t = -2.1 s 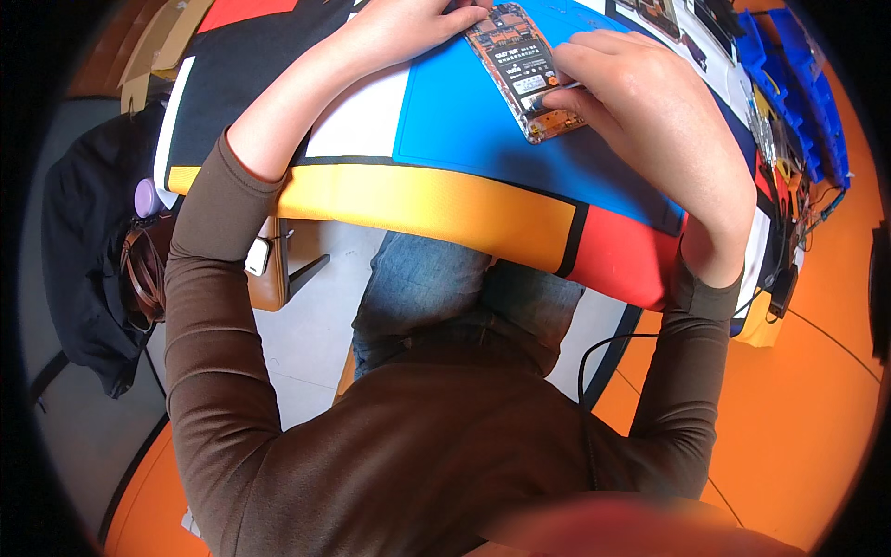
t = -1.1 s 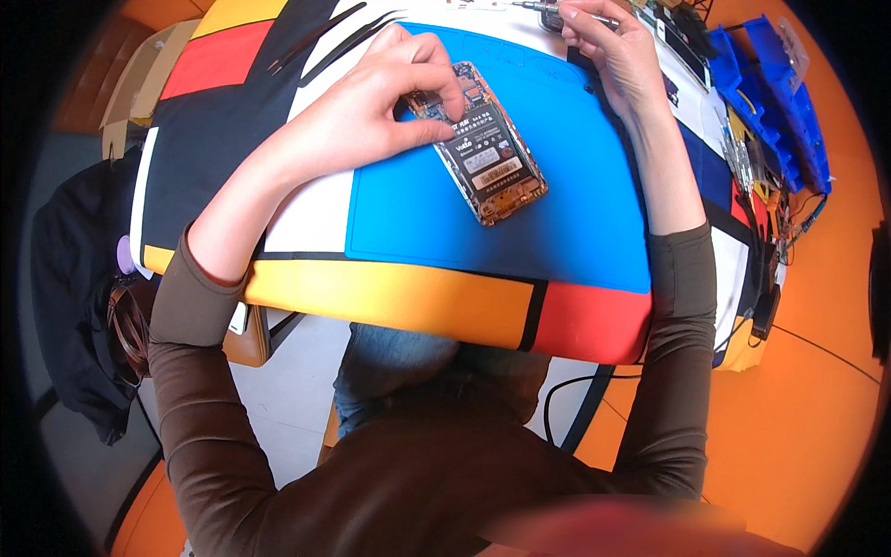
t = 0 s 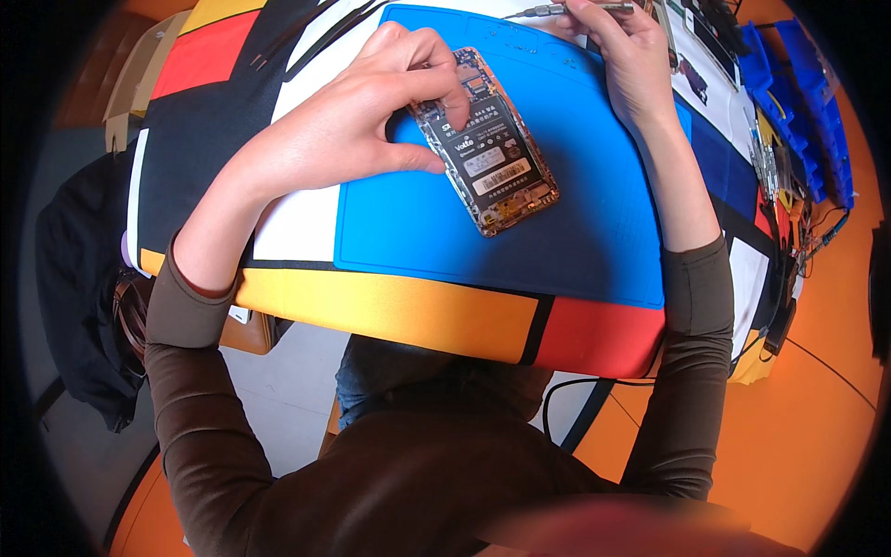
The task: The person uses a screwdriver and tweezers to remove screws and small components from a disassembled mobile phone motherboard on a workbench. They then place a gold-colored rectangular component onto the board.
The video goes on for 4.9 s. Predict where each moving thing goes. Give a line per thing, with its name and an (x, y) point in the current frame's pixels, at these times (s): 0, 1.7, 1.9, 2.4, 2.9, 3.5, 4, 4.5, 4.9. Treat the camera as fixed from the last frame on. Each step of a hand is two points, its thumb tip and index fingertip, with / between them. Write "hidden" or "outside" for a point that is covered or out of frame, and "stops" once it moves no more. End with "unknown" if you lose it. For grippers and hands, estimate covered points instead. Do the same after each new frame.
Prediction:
silver precision screwdriver: (571, 10) (565, 12) (567, 11) (583, 7) (581, 5) hidden hidden (570, 67) (554, 113)
left hand: (439, 167)/(451, 128) (438, 162)/(444, 131) (438, 162)/(444, 131) (465, 135)/(465, 108) outside outside outside (420, 134)/(433, 105) (439, 142)/(452, 128)
right hand: (571, 4)/(565, 6) (560, 8)/(554, 7) (564, 5)/(557, 5) (597, 1)/(584, 3) outside/(585, 4) outside outside (570, 52)/(557, 57) (564, 99)/(554, 98)

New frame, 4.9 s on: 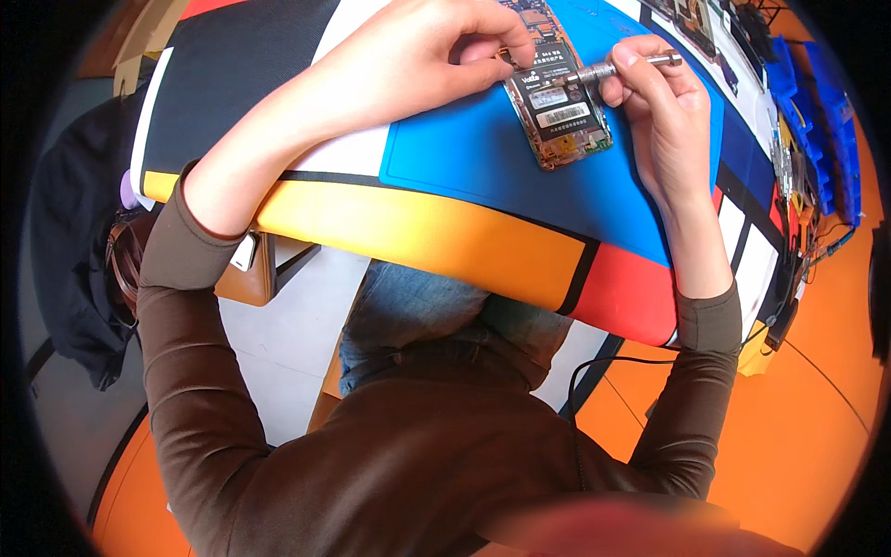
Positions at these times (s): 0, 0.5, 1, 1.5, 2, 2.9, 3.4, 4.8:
left hand: (504, 71)/(518, 61) (502, 85)/(514, 88) (499, 91)/(512, 88) (497, 93)/(511, 91) (500, 102)/(514, 90) (499, 107)/(508, 91) (510, 107)/(513, 93) (507, 109)/(506, 99)
right hand: (624, 57)/(613, 55) (612, 66)/(604, 65) (611, 69)/(602, 65) (610, 68)/(600, 64) (608, 65)/(599, 64) (610, 62)/(609, 67) (611, 63)/(610, 68) (621, 81)/(614, 76)

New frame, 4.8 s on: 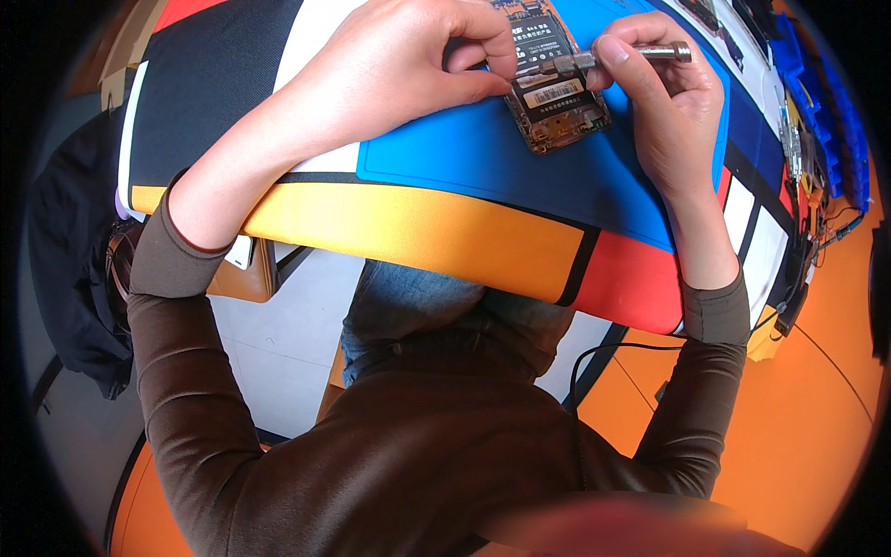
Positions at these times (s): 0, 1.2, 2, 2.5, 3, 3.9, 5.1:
silver precision screwdriver: (604, 58) (599, 56) (600, 63) (576, 47) (536, 46) (559, 36) hidden
left hand: (489, 92)/(487, 82) (480, 83)/(491, 60) (482, 83)/(492, 62) (496, 48)/(498, 42) outside outside outside
right hand: (615, 55)/(607, 51) (597, 44)/(600, 50) (597, 61)/(594, 55) (568, 66)/(572, 53) (565, 41)/(548, 11) (563, 38)/(569, 8) (575, 52)/(546, 10)

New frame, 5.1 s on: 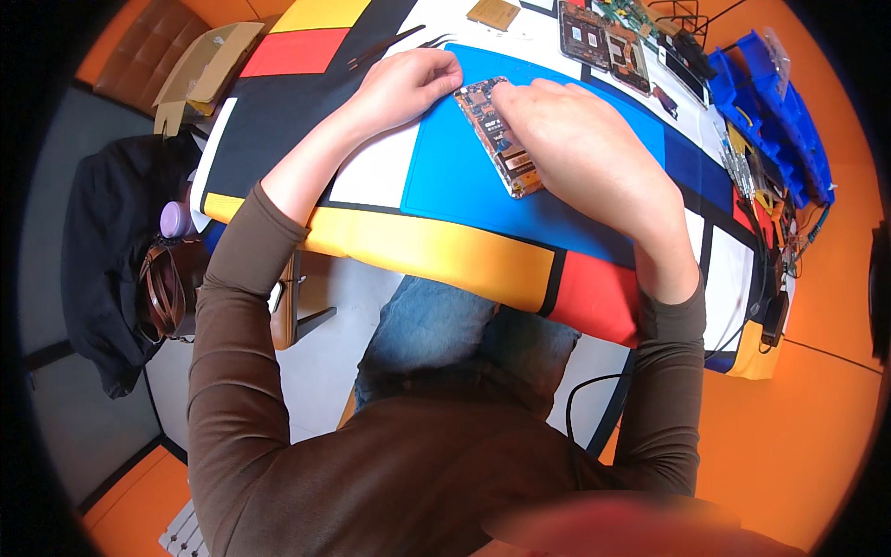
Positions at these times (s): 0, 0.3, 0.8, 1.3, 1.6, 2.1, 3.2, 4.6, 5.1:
right hand: (530, 128)/(511, 104) (515, 127)/(510, 110) (495, 127)/(515, 113) (518, 128)/(510, 104) (504, 126)/(524, 114) (515, 131)/(510, 99) (524, 130)/(506, 101) (520, 129)/(491, 98) (518, 129)/(506, 104)

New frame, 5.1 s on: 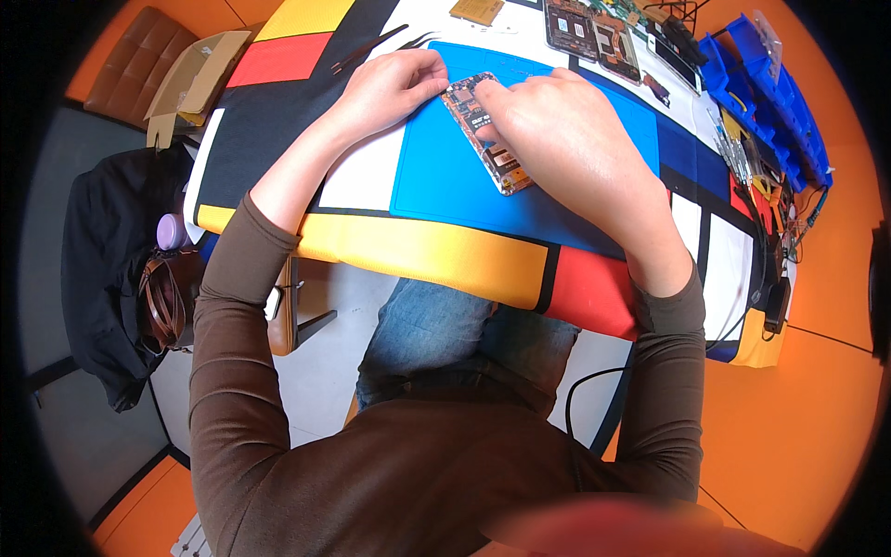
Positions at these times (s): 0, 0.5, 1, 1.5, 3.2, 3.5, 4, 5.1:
right hand: (506, 125)/(492, 100) (484, 127)/(498, 104) (504, 125)/(480, 97) (490, 133)/(506, 115) (494, 134)/(482, 106) (499, 126)/(485, 103) (490, 130)/(501, 109) (500, 132)/(487, 103)

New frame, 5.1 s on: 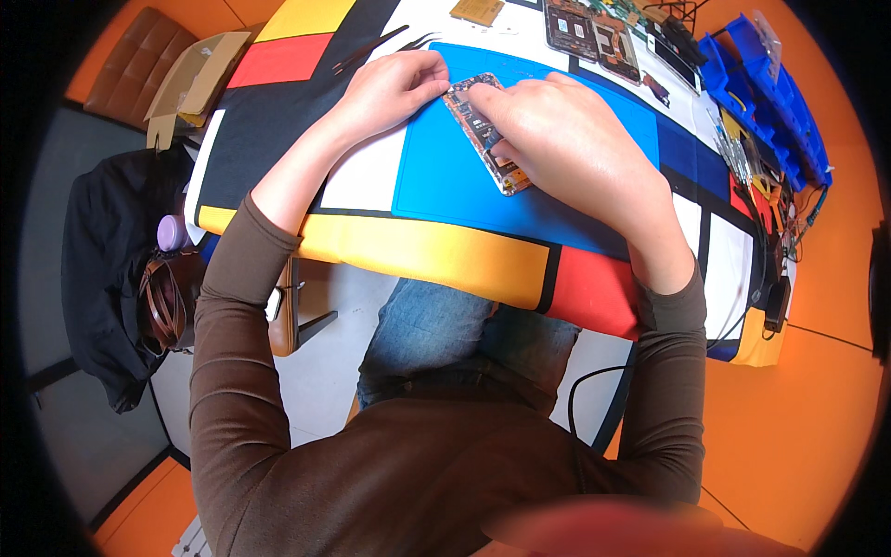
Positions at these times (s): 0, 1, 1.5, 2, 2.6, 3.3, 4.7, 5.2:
silver precision screwdriver: hidden hidden (511, 122) (559, 68) (553, 47) (544, 52) stops
left hand: (447, 85)/(440, 83) (446, 85)/(439, 82) (444, 88)/(437, 86) (444, 87)/(435, 86) (434, 88)/(431, 84) (469, 89)/(479, 71) (466, 79)/(470, 69) (485, 69)/(488, 58)
right hand: (501, 132)/(488, 103) (485, 132)/(519, 124) (506, 127)/(523, 121) (553, 65)/(566, 73) (553, 45)/(552, 52) stops

